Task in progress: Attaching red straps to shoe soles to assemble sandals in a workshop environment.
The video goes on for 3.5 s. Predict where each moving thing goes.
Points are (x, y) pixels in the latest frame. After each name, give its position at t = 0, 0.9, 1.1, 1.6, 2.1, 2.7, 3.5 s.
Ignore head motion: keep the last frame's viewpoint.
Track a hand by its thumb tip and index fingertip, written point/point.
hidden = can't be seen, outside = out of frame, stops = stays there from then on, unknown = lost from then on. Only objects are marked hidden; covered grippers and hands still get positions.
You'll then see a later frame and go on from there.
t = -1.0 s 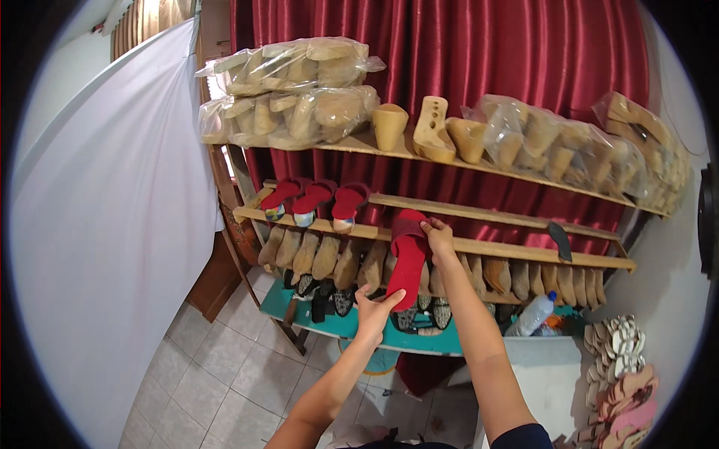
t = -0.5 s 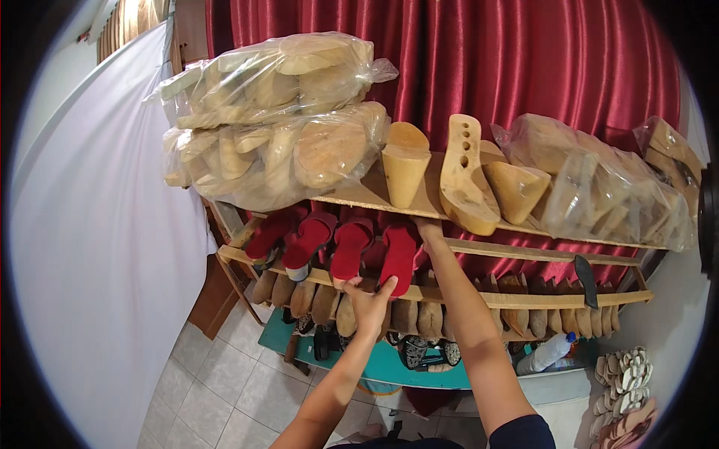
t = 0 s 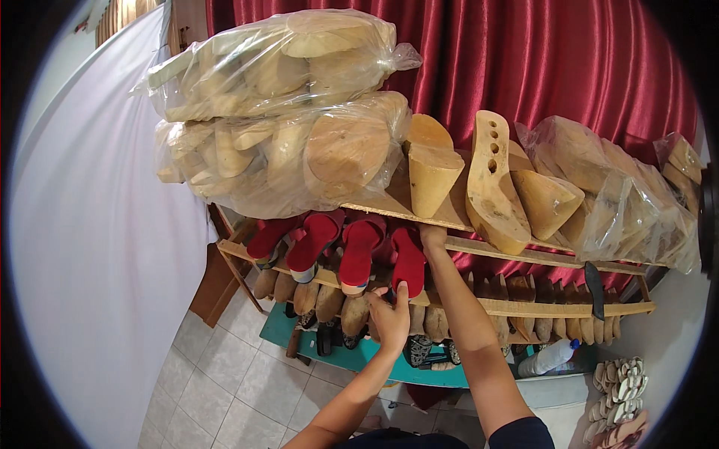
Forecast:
left hand: (402, 285)/(384, 292) (410, 298)/(384, 296) (411, 298)/(386, 288) (408, 303)/(399, 283) (404, 302)/(385, 280) (400, 299)/(384, 280) (399, 300)/(391, 279)
right hand: (413, 218)/(426, 206) (417, 222)/(422, 218) (422, 220)/(423, 220) (416, 229)/(423, 227) (436, 258)/(431, 251) (414, 269)/(419, 261) (419, 271)/(426, 256)

